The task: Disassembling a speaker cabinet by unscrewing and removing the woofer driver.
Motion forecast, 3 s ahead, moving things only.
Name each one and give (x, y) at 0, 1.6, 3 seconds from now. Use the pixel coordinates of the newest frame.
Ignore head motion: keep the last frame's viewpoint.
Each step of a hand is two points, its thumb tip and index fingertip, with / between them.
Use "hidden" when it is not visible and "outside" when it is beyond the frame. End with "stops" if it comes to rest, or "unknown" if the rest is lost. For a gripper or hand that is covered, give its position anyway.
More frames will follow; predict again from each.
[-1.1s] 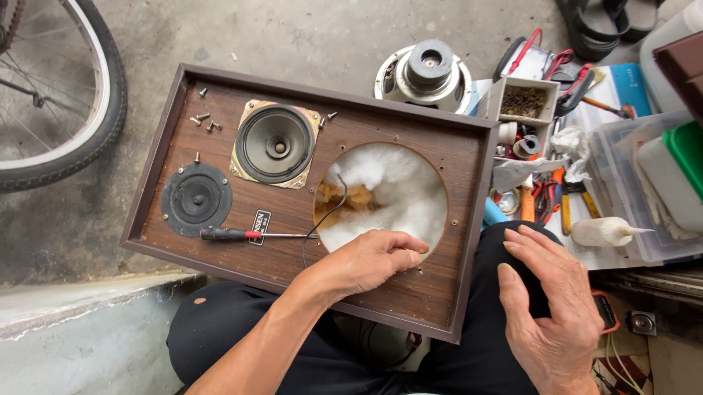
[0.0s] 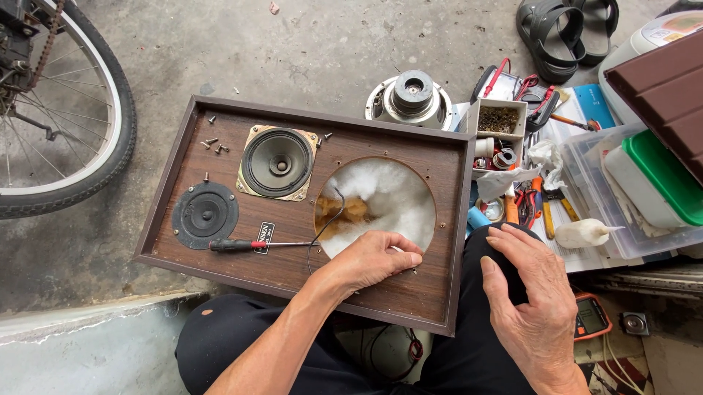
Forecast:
brown wooden speaker cabinet: (309, 208) (303, 184) (318, 224)
left hand: (419, 259)/(421, 263) (381, 277)/(377, 278) (258, 247)/(259, 234)
right hand: (489, 257)/(491, 238) (566, 314)/(565, 304) (504, 228)/(515, 200)

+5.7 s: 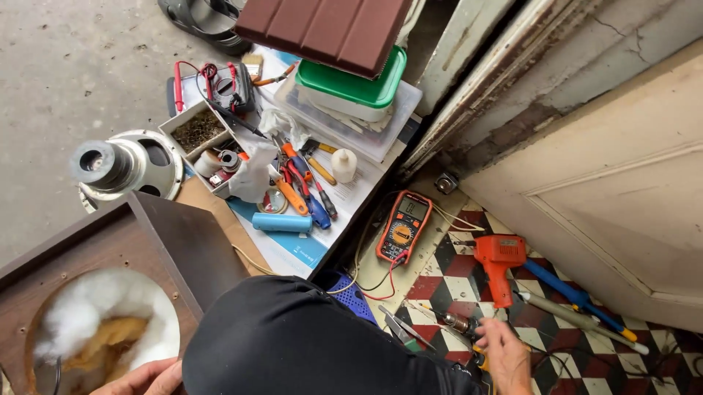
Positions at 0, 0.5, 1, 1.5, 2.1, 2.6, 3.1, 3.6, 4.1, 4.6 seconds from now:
brown wooden speaker cabinet: hidden hidden (50, 315) (53, 329) (30, 359) outside outside outside outside outside
green-handled knife: (404, 336) (404, 336) (412, 337) (421, 339) (425, 324) (287, 320) (67, 389) (105, 361) (126, 344) (129, 336)
right hand: (488, 323)/(476, 324) (463, 352)/(461, 349) (390, 327)/(379, 319) (427, 334)/(424, 319) (441, 345)/(439, 332) (281, 338)/(277, 317) (163, 344)/(154, 320) (133, 321)/(165, 268) (137, 318)/(167, 265) (143, 315)/(166, 261)

